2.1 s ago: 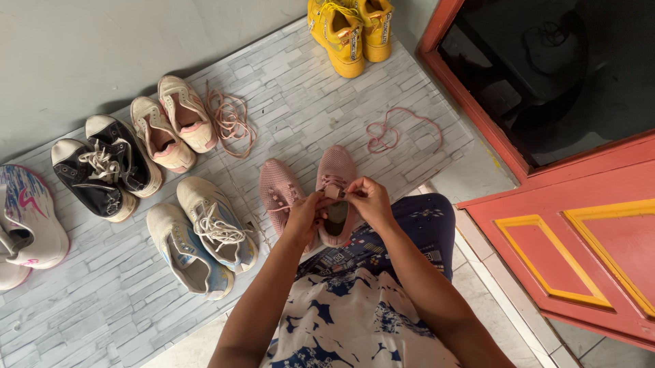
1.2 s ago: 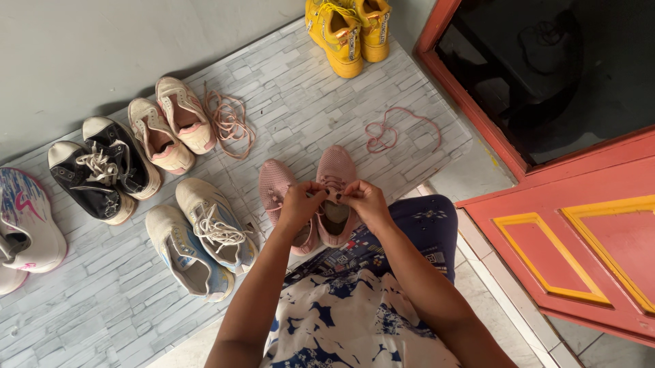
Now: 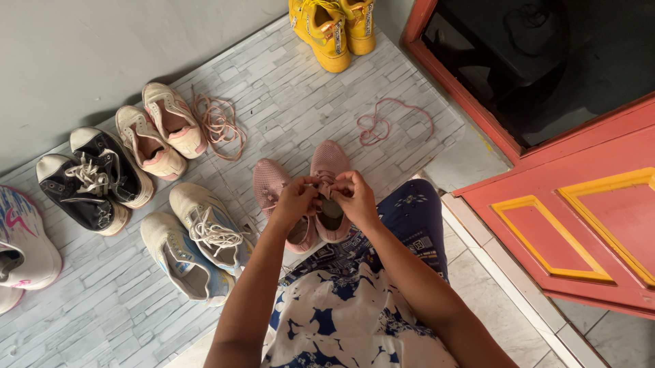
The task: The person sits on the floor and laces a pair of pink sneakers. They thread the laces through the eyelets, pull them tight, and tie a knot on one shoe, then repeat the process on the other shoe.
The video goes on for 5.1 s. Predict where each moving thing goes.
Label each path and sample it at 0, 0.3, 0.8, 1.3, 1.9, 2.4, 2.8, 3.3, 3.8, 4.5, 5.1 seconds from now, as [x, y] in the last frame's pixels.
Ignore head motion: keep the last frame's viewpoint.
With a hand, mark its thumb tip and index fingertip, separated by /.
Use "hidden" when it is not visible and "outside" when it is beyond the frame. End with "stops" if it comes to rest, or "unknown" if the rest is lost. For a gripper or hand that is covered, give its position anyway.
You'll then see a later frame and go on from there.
left hand: [315, 187]/[320, 183] [317, 190]/[318, 188] [286, 169]/[288, 169] [305, 198]/[302, 203] [298, 213]/[294, 207] [299, 213]/[290, 225] [302, 200]/[303, 198] [295, 173]/[294, 167] [311, 182]/[314, 175] [303, 186]/[306, 168] [334, 207]/[332, 207]
right hand: [332, 191]/[338, 179] [329, 191]/[340, 181] [350, 190]/[351, 180] [350, 192]/[349, 180] [352, 198]/[351, 183] [351, 196]/[345, 184] [342, 190]/[340, 184] [352, 182]/[348, 177] [350, 181]/[342, 174] [342, 184]/[331, 171] [341, 182]/[340, 176]

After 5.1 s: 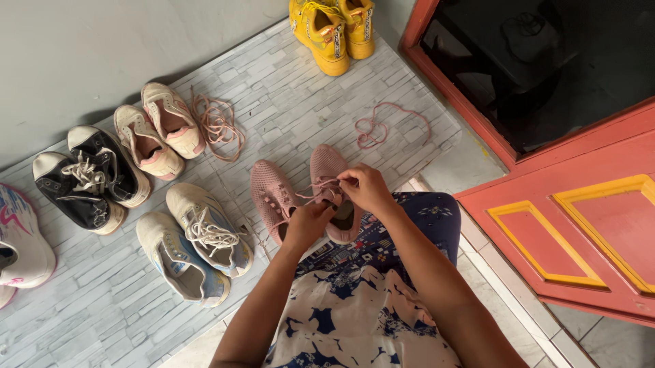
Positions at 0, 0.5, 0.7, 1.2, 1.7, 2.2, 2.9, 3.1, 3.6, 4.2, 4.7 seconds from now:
pink knit sneaker: [334, 194] [329, 192] [332, 188] [347, 199] [347, 203] [348, 203] [346, 203] [347, 200] stops
pink shoelace: [324, 189] [322, 185] [325, 180] [341, 183] [334, 185] stops
left hand: [334, 208]/[332, 209] [333, 187]/[334, 190] [335, 194]/[329, 200] [342, 207]/[337, 203] [342, 204]/[339, 194] [344, 205]/[342, 194] [335, 195]/[338, 194] [333, 195]/[337, 195] [337, 200]/[340, 197] [335, 198]/[340, 197] [334, 195]/[339, 197]
right hand: [341, 183]/[340, 177] [346, 185]/[343, 180] [352, 188]/[347, 183] [352, 184]/[350, 180] [344, 184]/[338, 180] [346, 188]/[342, 182] [352, 191]/[341, 188] [351, 200]/[337, 187] [350, 193]/[345, 188] [349, 199]/[340, 192] [340, 208]/[341, 193]

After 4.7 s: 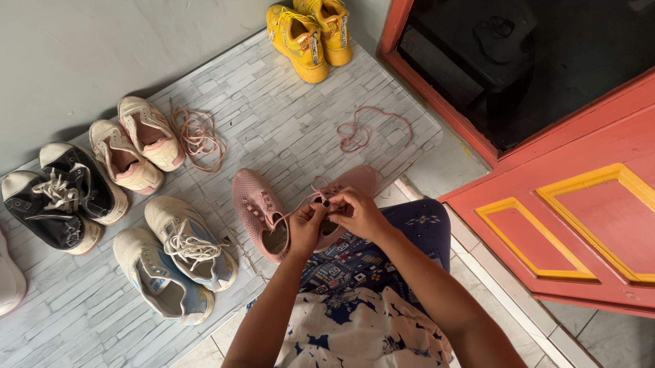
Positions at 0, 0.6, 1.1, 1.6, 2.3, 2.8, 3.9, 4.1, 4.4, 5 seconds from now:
pink knit sneaker: [337, 206] [335, 206] [338, 204] [337, 204] [321, 199] [324, 200] [332, 202] stops
left hand: [323, 205]/[329, 207] [322, 205]/[328, 206] [319, 206]/[324, 206] [321, 204]/[325, 203] [312, 202]/[315, 202] [304, 194]/[308, 189] [317, 202]/[317, 196] [324, 212]/[315, 197] [320, 193]/[318, 182] [331, 191]/[330, 185]
right hand: [330, 218]/[330, 203] [337, 209]/[331, 196] [376, 225]/[368, 223] [357, 216]/[354, 204] [355, 217]/[359, 212] [355, 210]/[357, 204] [351, 197]/[349, 178] [349, 199]/[351, 184] [352, 187]/[355, 177] [341, 191]/[336, 187]

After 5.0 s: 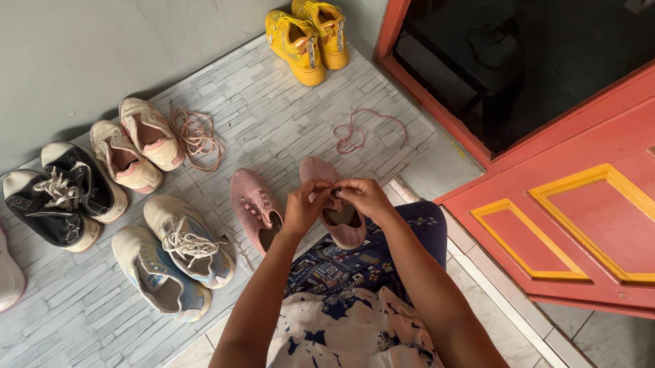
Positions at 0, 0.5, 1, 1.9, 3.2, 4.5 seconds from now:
left hand: [330, 191]/[329, 185] [327, 192]/[328, 187] [328, 192]/[328, 188] [318, 204]/[319, 199] [332, 195]/[338, 190] [330, 194]/[322, 184]
right hand: [340, 191]/[335, 187] [341, 191]/[342, 189] [342, 190]/[346, 194] [353, 208]/[352, 203] [352, 183]/[342, 177] [341, 196]/[336, 194]

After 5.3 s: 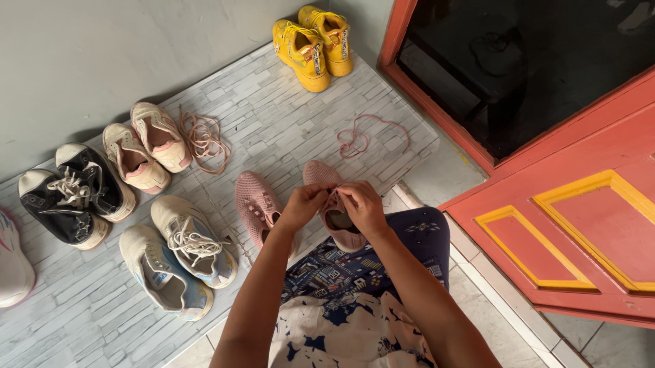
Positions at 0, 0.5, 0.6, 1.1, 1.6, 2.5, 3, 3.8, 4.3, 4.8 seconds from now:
pink knit sneaker: [335, 205] [335, 205] [334, 204] [335, 205] [329, 194] [293, 132] [292, 107] stops
pink knit sneaker: [261, 213] [261, 213] [261, 213] [261, 213] [261, 213] [261, 213] [266, 196] [287, 210] [295, 204] [292, 202]
pink shoelace: [365, 135] [365, 135] [365, 135] [365, 135] [365, 135] [370, 146] [367, 144] [352, 173] stops
pink shoelace: [332, 196] [333, 195] [332, 194] [332, 199] [326, 187] [288, 123] [288, 99] stops
left hand: [327, 193]/[335, 187] [318, 186]/[320, 181] [314, 188]/[316, 181] [322, 211]/[307, 185] [317, 200]/[317, 193] [299, 148]/[279, 132] [297, 174]/[282, 149] [309, 218]/[301, 187] [314, 218]/[308, 188] [323, 207]/[322, 187]
right hand: [340, 194]/[340, 188] [351, 193]/[351, 190] [352, 195]/[354, 192] [354, 220]/[359, 197] [357, 207]/[353, 199] [330, 148]/[324, 140] [340, 180]/[339, 176] [367, 199]/[363, 192] [339, 204]/[338, 195] [344, 198]/[339, 196]

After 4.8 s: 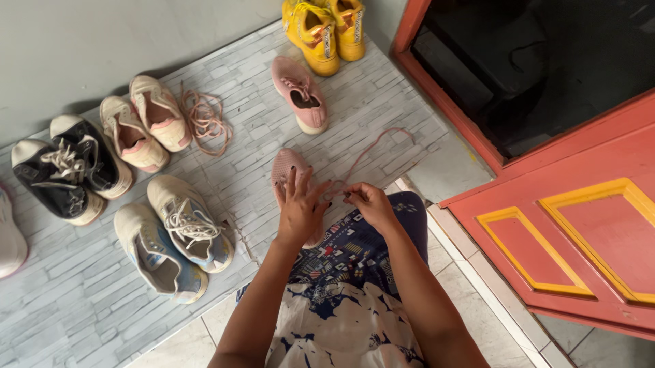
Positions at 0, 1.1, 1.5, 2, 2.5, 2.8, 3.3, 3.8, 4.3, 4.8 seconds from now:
pink knit sneaker: [297, 197] [303, 199] [303, 199] [301, 199] [299, 197] [301, 197] [320, 206] [325, 212] stops
pink shoelace: [358, 168] [366, 168] [364, 168] [362, 167] [359, 168] [359, 169] [363, 164] [372, 158] stops
left hand: [328, 204]/[328, 183] [319, 190]/[319, 186] [313, 189]/[315, 186] [315, 203]/[305, 179] [298, 222]/[290, 181] [291, 203]/[286, 178] [300, 201]/[309, 188] [309, 208]/[318, 196] stops
right hand: [350, 195]/[345, 192] [383, 170]/[384, 160] [342, 190]/[336, 183] [332, 192]/[330, 187] [325, 189]/[322, 187] [327, 197]/[325, 194] [345, 209]/[343, 208] [343, 184]/[341, 182] [339, 182]/[335, 181] [332, 189]/[325, 183]

